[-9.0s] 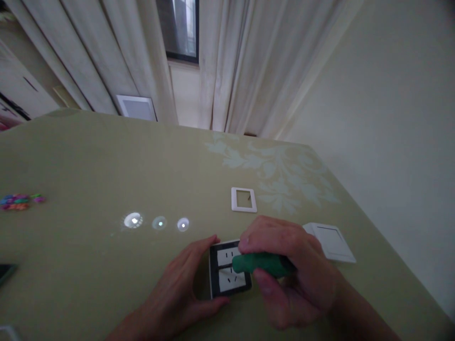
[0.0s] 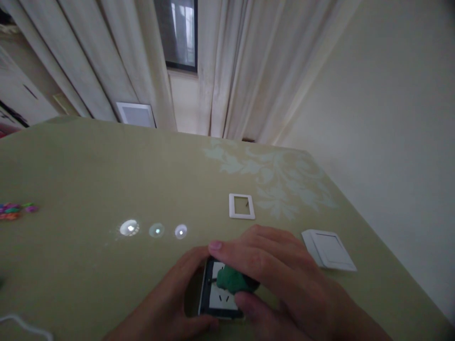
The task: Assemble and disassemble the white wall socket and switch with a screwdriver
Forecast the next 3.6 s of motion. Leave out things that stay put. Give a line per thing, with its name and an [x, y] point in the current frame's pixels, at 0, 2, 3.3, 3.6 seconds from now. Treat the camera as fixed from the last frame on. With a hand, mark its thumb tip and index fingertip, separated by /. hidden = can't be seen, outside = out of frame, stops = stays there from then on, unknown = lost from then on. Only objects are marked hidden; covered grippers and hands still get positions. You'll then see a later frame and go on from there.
white wall socket with dark border: [221, 289] [218, 292] hidden [217, 299]
green-handled screwdriver: [231, 278] [236, 288] [238, 262] [236, 269]
left hand: [213, 312]/[218, 250] [214, 305]/[220, 260] unknown
right hand: [236, 304]/[210, 255] [246, 322]/[206, 275] [230, 293]/[216, 248] [230, 302]/[212, 247]

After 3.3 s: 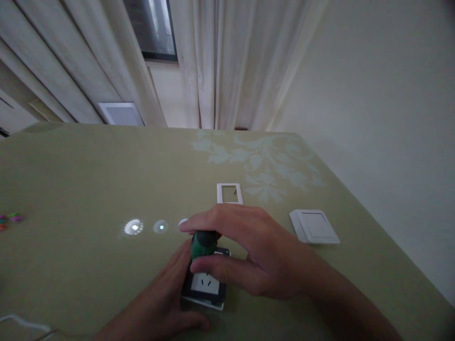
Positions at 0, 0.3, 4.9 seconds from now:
right hand: [192, 274]/[181, 235] [192, 282]/[176, 234] [194, 265]/[174, 232]

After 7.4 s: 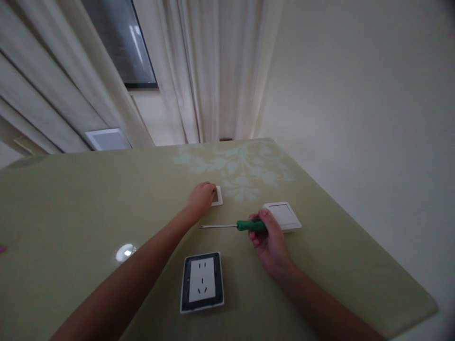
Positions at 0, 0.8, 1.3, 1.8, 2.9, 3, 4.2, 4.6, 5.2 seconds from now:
white wall socket with dark border: [202, 282] [202, 282] [202, 282] [202, 282] [202, 282] [202, 282] [173, 262] stops
green-handled screwdriver: [242, 225] [243, 224] [253, 228] [249, 231] [251, 233] [251, 234] [178, 227] [181, 223] [172, 227]
small metal screw: hidden hidden [208, 227] [214, 269] hidden hidden [191, 252] [191, 255] [191, 258]
left hand: [217, 196]/[215, 191] [212, 203]/[212, 201] [203, 224]/[207, 227] [201, 274]/[212, 275] [214, 278]/[219, 288] [213, 277]/[219, 290] [177, 279]/[176, 236] stops
right hand: [260, 209]/[257, 218] [260, 208]/[260, 216] [260, 212]/[261, 217] [256, 212]/[258, 220] [260, 212]/[260, 220] [260, 212]/[259, 220] [180, 209]/[183, 215] [183, 207]/[186, 212] [175, 217]/[174, 222]

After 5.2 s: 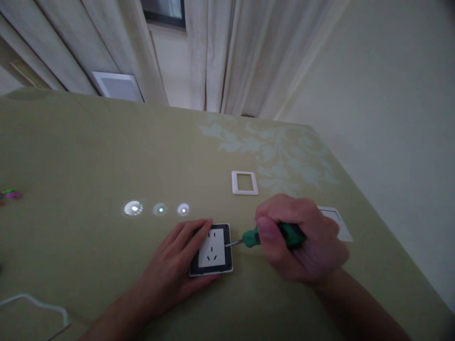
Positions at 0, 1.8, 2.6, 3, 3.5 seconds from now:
green-handled screwdriver: [257, 237] hidden [245, 232] [260, 248] [250, 241]

